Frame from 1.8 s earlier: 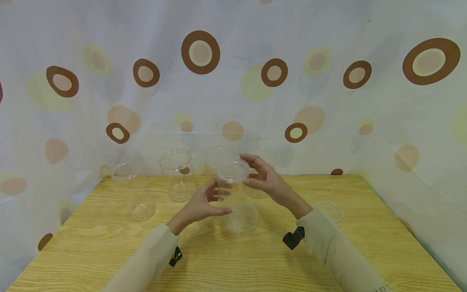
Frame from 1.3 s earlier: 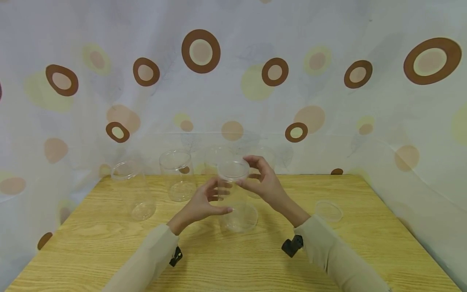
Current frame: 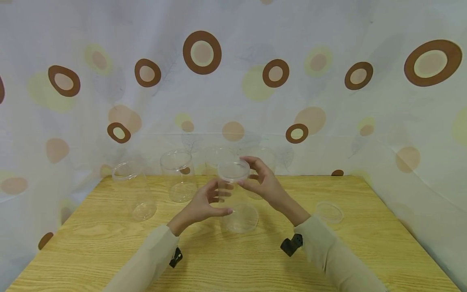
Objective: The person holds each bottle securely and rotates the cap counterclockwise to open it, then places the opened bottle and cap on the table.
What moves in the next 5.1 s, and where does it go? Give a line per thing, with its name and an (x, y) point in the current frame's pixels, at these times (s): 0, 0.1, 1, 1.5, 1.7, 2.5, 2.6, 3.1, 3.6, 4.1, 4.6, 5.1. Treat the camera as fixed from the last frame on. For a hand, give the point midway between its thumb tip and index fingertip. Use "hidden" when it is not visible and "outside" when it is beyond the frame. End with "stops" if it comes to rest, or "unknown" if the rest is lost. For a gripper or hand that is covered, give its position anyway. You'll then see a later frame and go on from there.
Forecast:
slim clear plastic jar: (233, 198) (234, 198) (234, 198) (234, 198) (232, 198) (206, 197) (201, 198) (182, 197) (174, 198) (172, 197) stops
small clear plastic lid: (234, 170) (234, 171) (234, 169) (235, 169) (238, 163) (272, 169) (276, 171) (290, 185) (294, 198) (293, 205) (294, 208) (295, 209)
left hand: (237, 194) (237, 194) (237, 194) (237, 195) (236, 195) (212, 193) (206, 193) (187, 193) (181, 195) (180, 195) (177, 193) (175, 191)
right hand: (244, 169) (244, 168) (244, 168) (245, 166) (249, 163) (280, 166) (284, 169) (292, 181) (294, 193) (292, 201) stops

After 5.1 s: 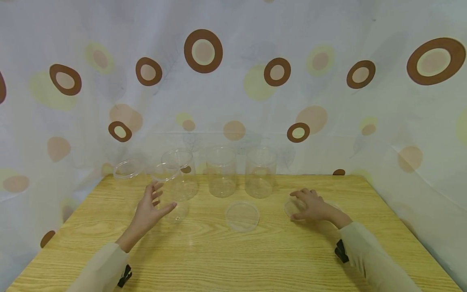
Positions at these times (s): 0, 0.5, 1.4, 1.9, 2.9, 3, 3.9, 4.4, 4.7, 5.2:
left hand: (177, 190) (168, 179) (189, 158) (216, 169) (219, 168) (219, 168) (222, 169) (222, 167) (223, 167) (226, 171)
right hand: (293, 202) (293, 185) (268, 155) (248, 152) (234, 153) (233, 154) unknown

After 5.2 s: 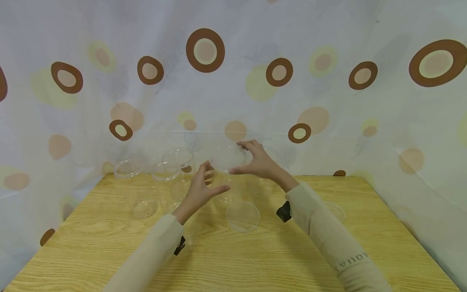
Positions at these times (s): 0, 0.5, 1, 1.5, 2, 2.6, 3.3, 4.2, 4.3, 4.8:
wide clear plastic jar: (228, 179) (234, 188) (234, 192) (235, 194) (236, 194) (235, 196) (235, 199) stops
large clear plastic lid: (228, 157) (235, 166) (234, 167) (235, 169) (236, 168) (234, 170) (235, 174) stops
left hand: (227, 171) (232, 179) (236, 181) (235, 183) (235, 184) (236, 184) (234, 188) stops
right hand: (239, 156) (242, 162) (242, 164) (242, 168) (243, 166) (243, 168) (245, 171) stops

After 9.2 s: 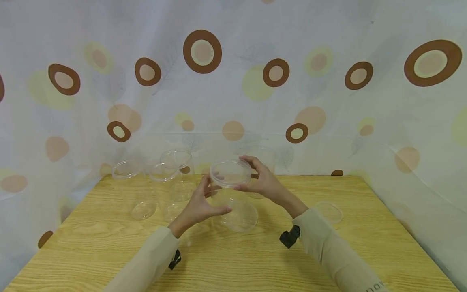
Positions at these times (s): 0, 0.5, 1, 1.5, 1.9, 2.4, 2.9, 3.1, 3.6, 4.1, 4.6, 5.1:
wide clear plastic jar: (231, 199) (232, 199) (232, 198) (232, 200) (232, 199) (232, 200) (233, 200) (232, 199) (232, 199) (232, 200) (230, 198) (223, 186)
large clear plastic lid: (231, 173) (232, 174) (231, 172) (232, 174) (232, 174) (231, 173) (233, 173) (231, 172) (231, 172) (233, 172) (244, 162) (270, 167)
left hand: (231, 187) (231, 188) (231, 187) (231, 190) (231, 188) (231, 187) (231, 189) (231, 187) (231, 188) (232, 188) (229, 188) (224, 179)
right hand: (242, 171) (244, 169) (243, 169) (243, 170) (245, 169) (242, 170) (244, 169) (245, 169) (243, 170) (244, 167) (255, 161) (278, 166)

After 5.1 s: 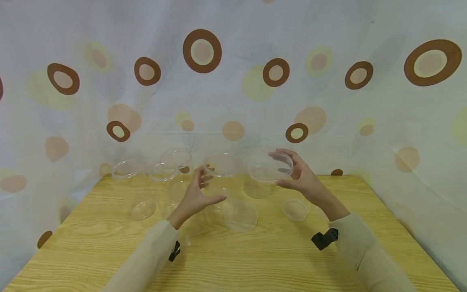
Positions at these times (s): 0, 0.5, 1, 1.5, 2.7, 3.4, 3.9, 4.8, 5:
wide clear plastic jar: (223, 186) (218, 175) stops
large clear plastic lid: (270, 166) (279, 189) (281, 206) (282, 218) (281, 227) stops
left hand: (224, 179) (220, 171) (219, 170) (221, 172) (221, 172) (218, 167) (220, 159) (251, 173) (254, 176)
right hand: (279, 165) (285, 183) (284, 197) (283, 210) (277, 225) (277, 202) (284, 174) (278, 155) (276, 156)

